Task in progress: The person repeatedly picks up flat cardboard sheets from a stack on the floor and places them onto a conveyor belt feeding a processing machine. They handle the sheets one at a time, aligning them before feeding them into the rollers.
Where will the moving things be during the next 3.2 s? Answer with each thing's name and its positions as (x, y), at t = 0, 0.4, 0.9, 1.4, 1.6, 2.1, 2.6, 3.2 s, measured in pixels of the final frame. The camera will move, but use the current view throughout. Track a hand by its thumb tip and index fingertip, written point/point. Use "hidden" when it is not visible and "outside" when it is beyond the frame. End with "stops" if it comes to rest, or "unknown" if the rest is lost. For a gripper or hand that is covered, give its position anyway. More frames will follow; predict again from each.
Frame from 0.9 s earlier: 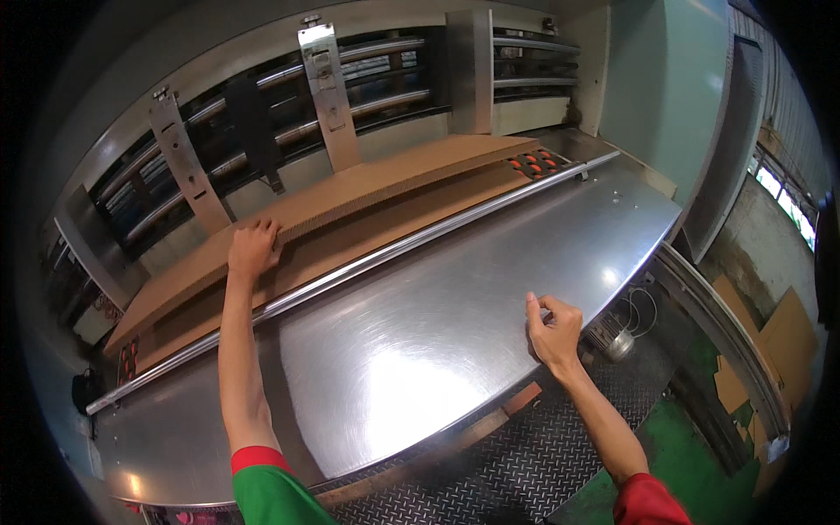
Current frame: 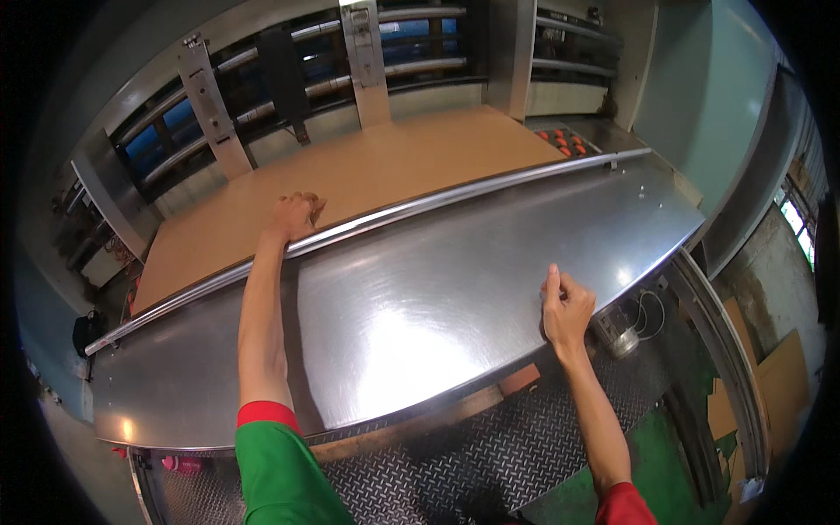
brown corrugated cardboard sheets: (339, 177) (349, 179) (350, 179) (356, 186) (353, 184) (351, 183) (320, 189) (297, 192)
left hand: (320, 223)/(321, 203) (315, 218)/(314, 211) (329, 225)/(321, 199) (333, 233)/(318, 206) (324, 221)/(316, 206) (324, 211)/(328, 198) (274, 235)/(283, 215) (262, 247)/(272, 216)
right hand: (554, 268)/(552, 291) (549, 267)/(550, 287) (437, 197)/(425, 177) (426, 187)/(435, 184) (421, 185)/(430, 180) (430, 181)/(435, 179) (442, 182)/(451, 172) (451, 177)/(456, 165)

